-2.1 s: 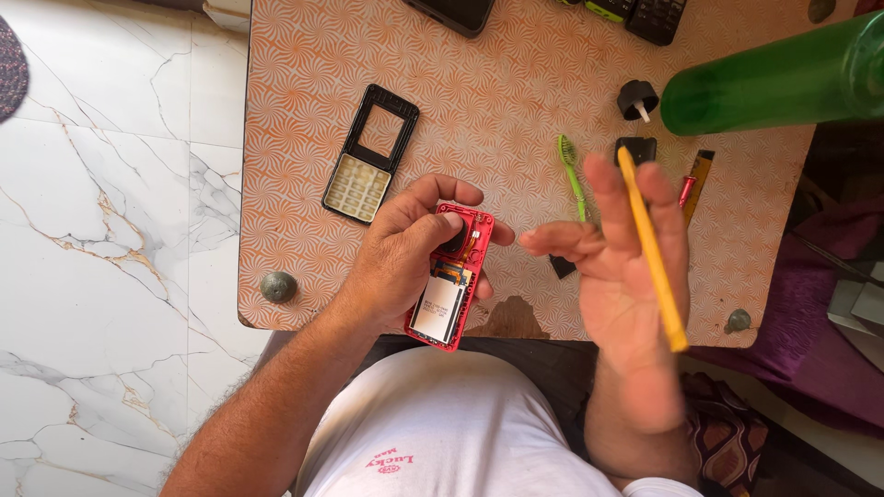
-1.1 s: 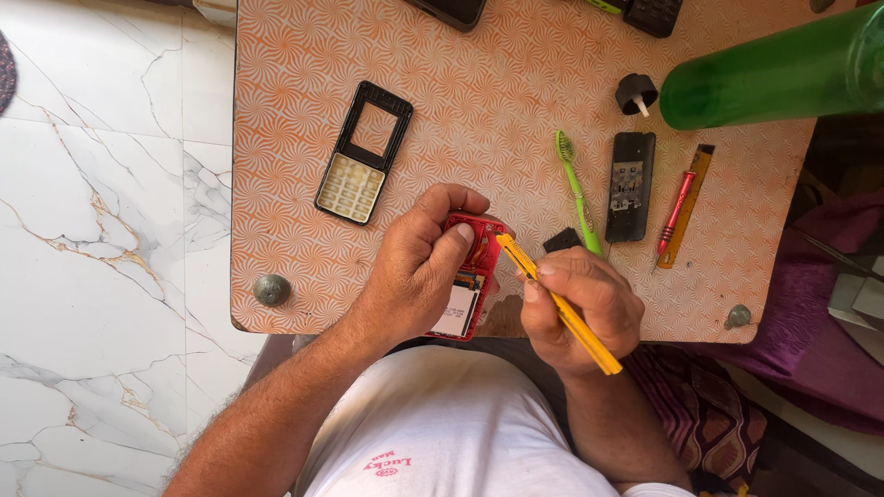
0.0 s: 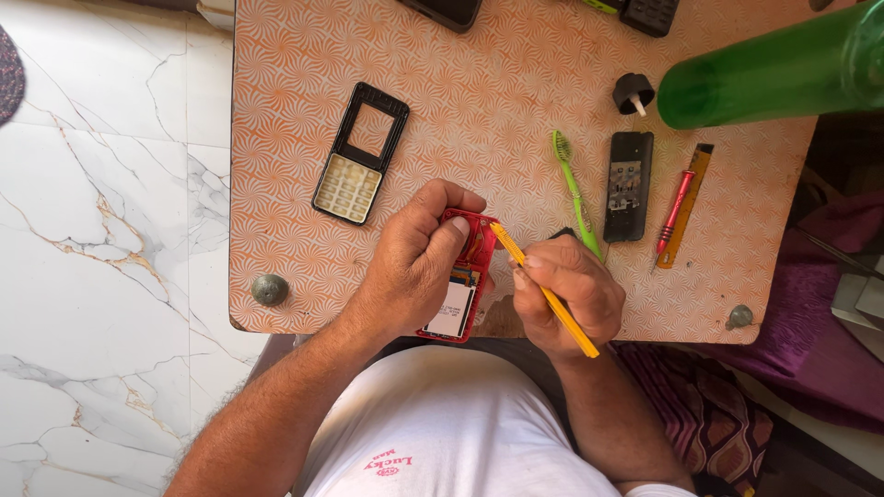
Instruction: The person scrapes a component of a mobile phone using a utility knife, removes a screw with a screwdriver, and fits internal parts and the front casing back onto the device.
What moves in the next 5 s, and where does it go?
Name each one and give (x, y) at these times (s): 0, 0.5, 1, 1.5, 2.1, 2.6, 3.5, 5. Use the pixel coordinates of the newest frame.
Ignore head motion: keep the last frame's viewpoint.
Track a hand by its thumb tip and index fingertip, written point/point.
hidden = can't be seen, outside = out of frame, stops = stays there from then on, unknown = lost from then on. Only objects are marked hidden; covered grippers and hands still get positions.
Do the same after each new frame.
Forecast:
yellow utility knife: (544, 290) (542, 297) (538, 297) (529, 297) (525, 298) (522, 298) (522, 294) (559, 230)
right hand: (522, 267)/(537, 263) (521, 270)/(535, 268) (518, 270)/(534, 266) (506, 268)/(521, 271) (503, 273)/(512, 272) (501, 274)/(508, 274) (503, 273)/(511, 273) (524, 229)/(538, 206)

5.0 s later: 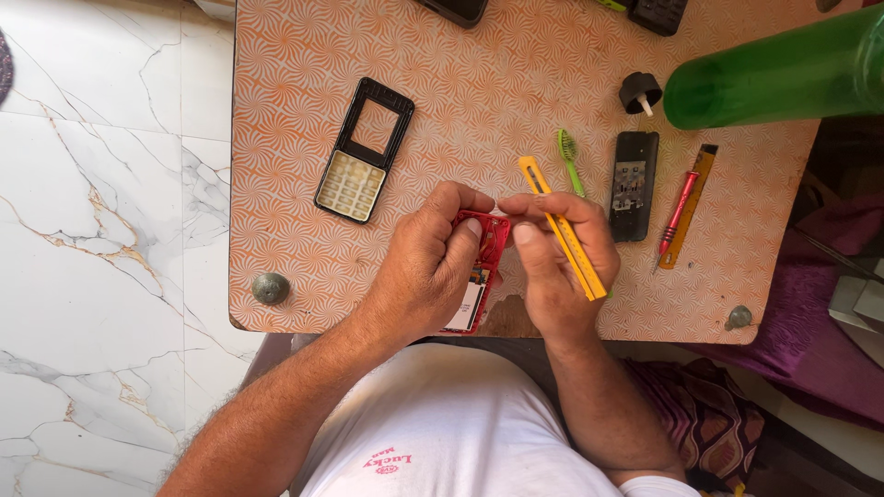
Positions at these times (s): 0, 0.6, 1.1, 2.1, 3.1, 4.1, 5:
red phone body: (475, 275) (472, 267) (458, 273) (454, 278) (476, 259) (479, 262) (454, 247)
yellow utility knife: (562, 229) (566, 297) (568, 299) (573, 297) (569, 294) (571, 294) (502, 262)
left hand: (472, 219)/(487, 211) (485, 241)/(484, 208) (483, 229)/(486, 201) (480, 233)/(486, 208) (495, 235)/(487, 206) (497, 237)/(488, 208) (466, 212)/(454, 181)
right hand: (527, 228)/(542, 205) (559, 296)/(563, 263) (559, 305)/(570, 270) (570, 302)/(577, 263) (563, 289)/(562, 259) (566, 289)/(563, 260) (511, 264)/(499, 238)

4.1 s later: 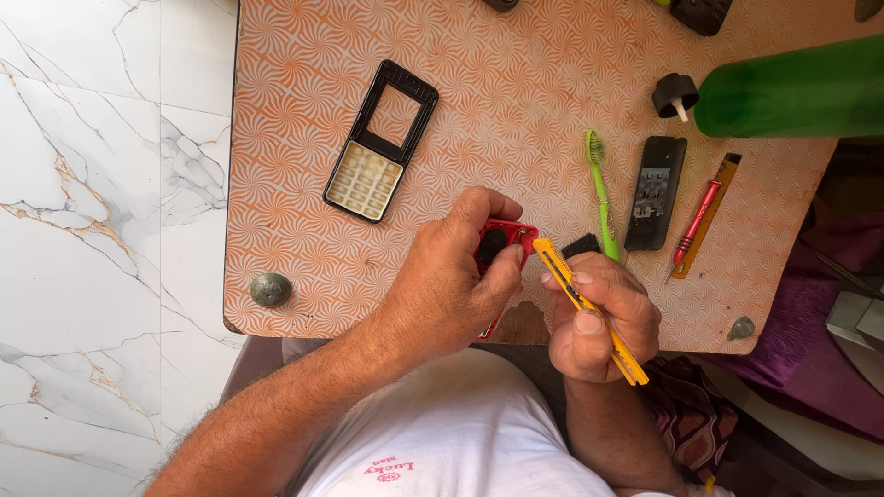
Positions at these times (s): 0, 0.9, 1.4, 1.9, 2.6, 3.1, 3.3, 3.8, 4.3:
red phone body: (499, 275) (473, 257) (477, 253) (464, 254) (465, 278) (469, 277) (470, 277) (469, 276) (463, 287)
yellow utility knife: (590, 312) (517, 270) stops
red screwdriver: (693, 228) (693, 228) (693, 228) (689, 223) (580, 290) (579, 283) (579, 283) (577, 281) (580, 291)
left hand: (520, 250)/(512, 216) (488, 219)/(479, 185) (494, 217)/(488, 182) (481, 220)/(477, 183) (491, 238)/(485, 198) (494, 238)/(490, 199) (496, 241)/(493, 199) (496, 238)/(493, 196) (497, 240)/(496, 208)
right hand: (590, 311)/(589, 280) (528, 276)/(522, 250) (686, 246)/(721, 231) (682, 229)/(727, 189) (579, 301)/(612, 286) (582, 292)/(611, 280) (582, 291)/(609, 278) (581, 289)/(609, 277) (579, 301)/(614, 287)

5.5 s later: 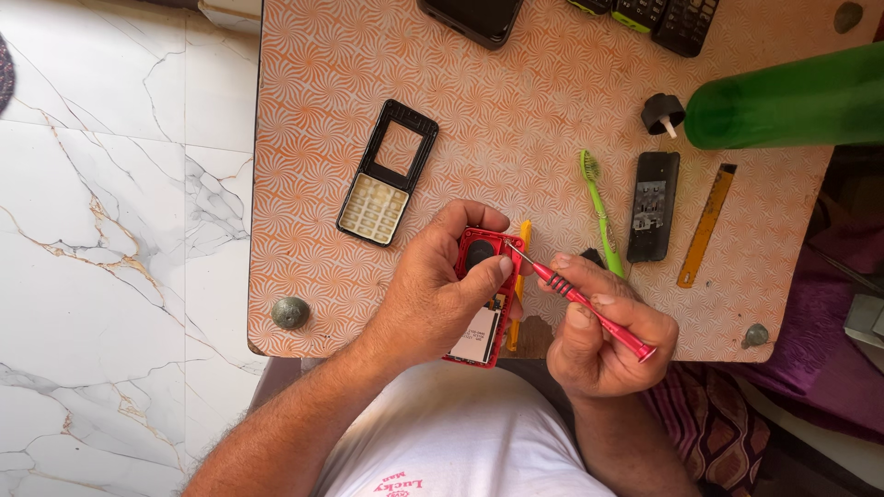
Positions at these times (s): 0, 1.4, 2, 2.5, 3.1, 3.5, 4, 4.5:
red screwdriver: (583, 302) (588, 276) (584, 279) (583, 275) (583, 273) (585, 273) (585, 285) (585, 286)
right hand: (584, 309)/(612, 293) (600, 282)/(615, 269) (589, 289)/(606, 273) (588, 285)/(606, 270) (591, 283)/(606, 268) (593, 282)/(607, 267) (593, 296)/(616, 280) (588, 299)/(611, 284)

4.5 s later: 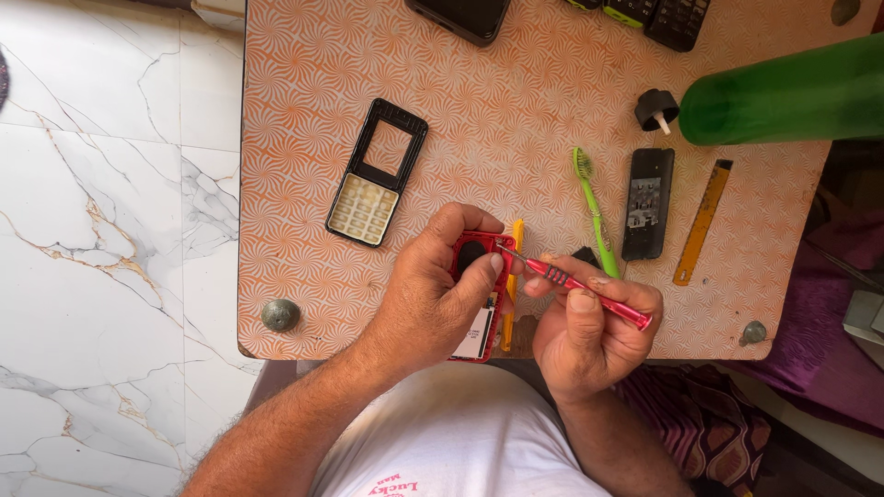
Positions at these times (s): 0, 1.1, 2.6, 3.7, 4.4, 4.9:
red phone body: (477, 295) (472, 292) (479, 262) stops
red screwdriver: (577, 287) (660, 270) stops
left hand: (496, 258)/(500, 238) (462, 243)/(496, 233) (444, 229)/(502, 207) (452, 233)/(495, 207) (455, 238)/(497, 203) (459, 240)/(500, 211)
right hand: (584, 299)/(607, 283) (655, 262)/(704, 232) (471, 322)/(514, 301) (476, 320)/(495, 297) (477, 321)/(494, 296) (510, 309)/(521, 294)

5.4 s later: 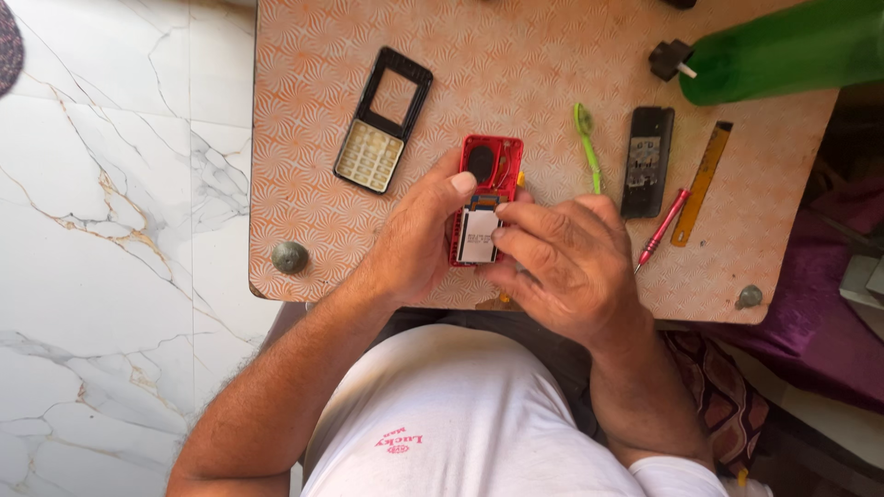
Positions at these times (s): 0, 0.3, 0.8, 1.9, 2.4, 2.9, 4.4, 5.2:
red phone body: (485, 202) (485, 203) (492, 203) (494, 174) (489, 183) (486, 202) (501, 215) (502, 218)
black square pad: hidden hidden hidden (628, 212) (639, 231) (564, 215) (523, 195) (522, 185)
left hand: (466, 177)/(504, 158) (465, 180)/(503, 159) (468, 177)/(507, 156) (461, 161)/(497, 129) (478, 180)/(495, 142) (511, 220)/(509, 169) (479, 183)/(526, 176) (483, 189)/(524, 178)
right hand: (477, 272)/(501, 236) (478, 268)/(500, 230) (490, 267)/(508, 233) (585, 247)/(618, 217) (624, 236)/(639, 203) (569, 235)/(580, 197) (534, 200)/(550, 178) (524, 192)/(542, 169)

